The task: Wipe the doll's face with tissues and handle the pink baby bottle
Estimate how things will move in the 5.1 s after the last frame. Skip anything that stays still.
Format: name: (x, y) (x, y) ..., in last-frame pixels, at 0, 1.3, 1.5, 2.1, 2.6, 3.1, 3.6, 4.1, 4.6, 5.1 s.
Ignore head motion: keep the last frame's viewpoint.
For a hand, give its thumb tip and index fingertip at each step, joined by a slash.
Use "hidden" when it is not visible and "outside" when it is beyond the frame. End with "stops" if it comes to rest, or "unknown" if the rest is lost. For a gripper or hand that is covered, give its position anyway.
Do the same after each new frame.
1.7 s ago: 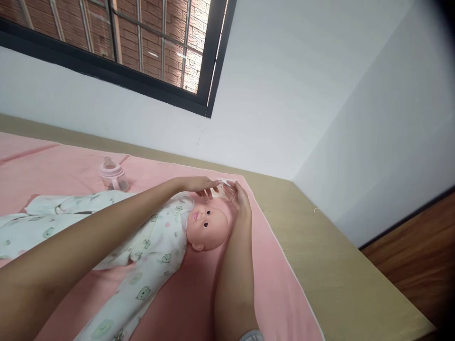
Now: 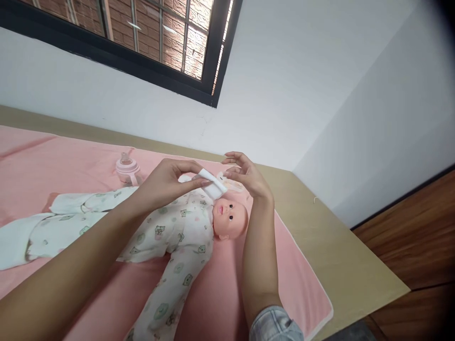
folded white tissue: (212, 184) (210, 208) (210, 208) (212, 203) (214, 202) (217, 204) (219, 205) (217, 201) (212, 201) (211, 204)
left hand: (213, 180)/(212, 179) (216, 208)/(210, 207) (216, 207)/(211, 207) (216, 202)/(216, 201) (217, 202)/(219, 200) (221, 203)/(222, 203) (223, 204)/(225, 205) (221, 199)/(221, 201) (214, 205)/(215, 192) (213, 203)/(211, 197)
right hand: (226, 174)/(227, 156) (232, 187)/(232, 183) stops

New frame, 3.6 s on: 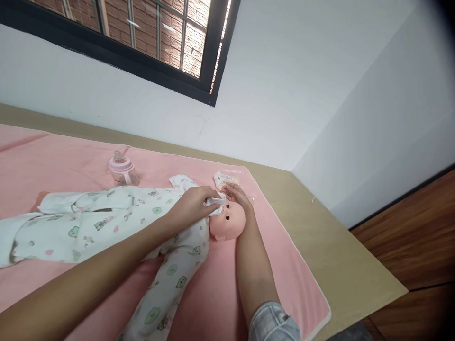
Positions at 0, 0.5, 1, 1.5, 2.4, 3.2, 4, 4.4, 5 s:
folded white tissue: (215, 206) (213, 201) (208, 201) (207, 205) (205, 214) (203, 209) (204, 209) (206, 215) (207, 208)
left hand: (219, 204)/(221, 205) (217, 199)/(217, 201) (210, 205)/(212, 192) (209, 204)/(208, 197) (212, 208)/(206, 204) (213, 200)/(212, 201) (212, 208)/(217, 208) (214, 211)/(215, 210) (212, 207)/(213, 200)

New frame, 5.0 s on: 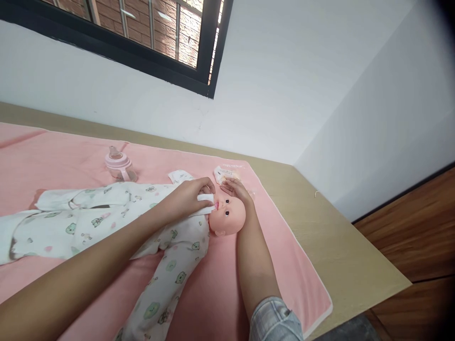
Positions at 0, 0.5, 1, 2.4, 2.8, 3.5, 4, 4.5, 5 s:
folded white tissue: (205, 204) (208, 200) (208, 198) (209, 191) (208, 186) (212, 195) (212, 205) (212, 203) (214, 201)
left hand: (210, 202)/(212, 195) (209, 198)/(213, 193) (211, 196)/(215, 190) (217, 195)/(215, 176) (214, 195)/(209, 168) (210, 188)/(212, 179) (212, 199)/(214, 202) (216, 207)/(219, 200) (217, 201)/(221, 195)

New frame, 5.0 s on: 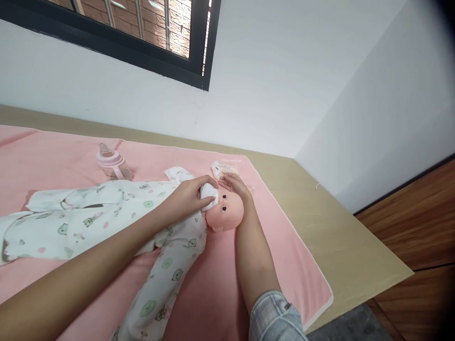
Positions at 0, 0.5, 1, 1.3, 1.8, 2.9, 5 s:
folded white tissue: (210, 197) (209, 193) (202, 180) (190, 169) (194, 167) (232, 170) (231, 170)
pink baby bottle: (112, 162) (112, 162) (112, 162) (112, 162) (112, 162) (112, 162) (133, 144)
left hand: (213, 197)/(217, 190) (212, 194)/(214, 185) (203, 182)/(203, 163) (188, 173)/(191, 154) (190, 170)/(187, 150) (101, 122)/(92, 113) (146, 146)/(132, 126)
right hand: (223, 175)/(225, 174) (223, 176)/(224, 174) (224, 174)/(224, 171) (220, 160)/(214, 160) (203, 161)/(204, 171) (241, 172)/(239, 166) (246, 162)/(255, 157)

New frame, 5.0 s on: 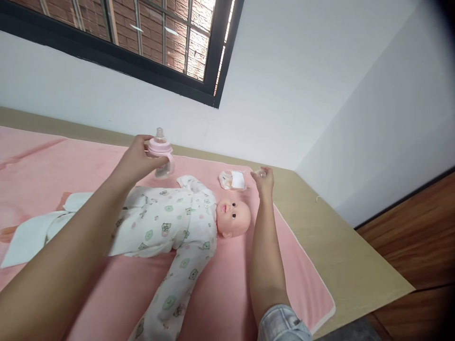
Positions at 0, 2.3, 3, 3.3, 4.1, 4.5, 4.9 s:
pink baby bottle: (161, 155) (255, 188) stops
right hand: (252, 173)/(261, 169) (256, 187)/(264, 170) (250, 204)/(246, 194) (231, 288)/(224, 267) (215, 235)/(210, 226) stops

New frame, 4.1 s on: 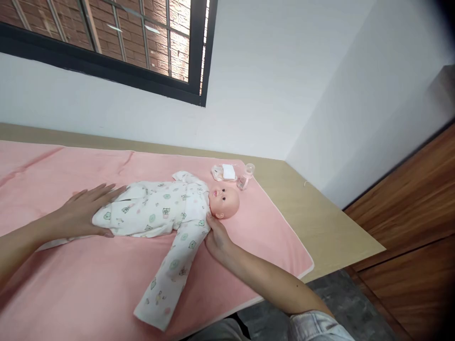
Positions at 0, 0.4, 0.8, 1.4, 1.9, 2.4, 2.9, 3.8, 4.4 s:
baby doll in white printed pajamas: (158, 208) (159, 208) (158, 207) (160, 206) (168, 213) stops
left hand: (112, 226)/(122, 188) (115, 226)/(125, 189) (115, 221)/(125, 191) (120, 218)/(129, 190) (129, 224)/(139, 195) (129, 229)/(140, 197) (133, 223)/(143, 192) (193, 176)/(197, 169) (191, 175)/(197, 164)
right hand: (207, 214)/(203, 210) (207, 212)/(202, 208) (205, 214)/(201, 210) (208, 216)/(207, 208) (217, 224)/(214, 216) (222, 228)/(219, 221) (259, 230)/(262, 224) (243, 174)/(251, 160) (244, 172)/(255, 158)

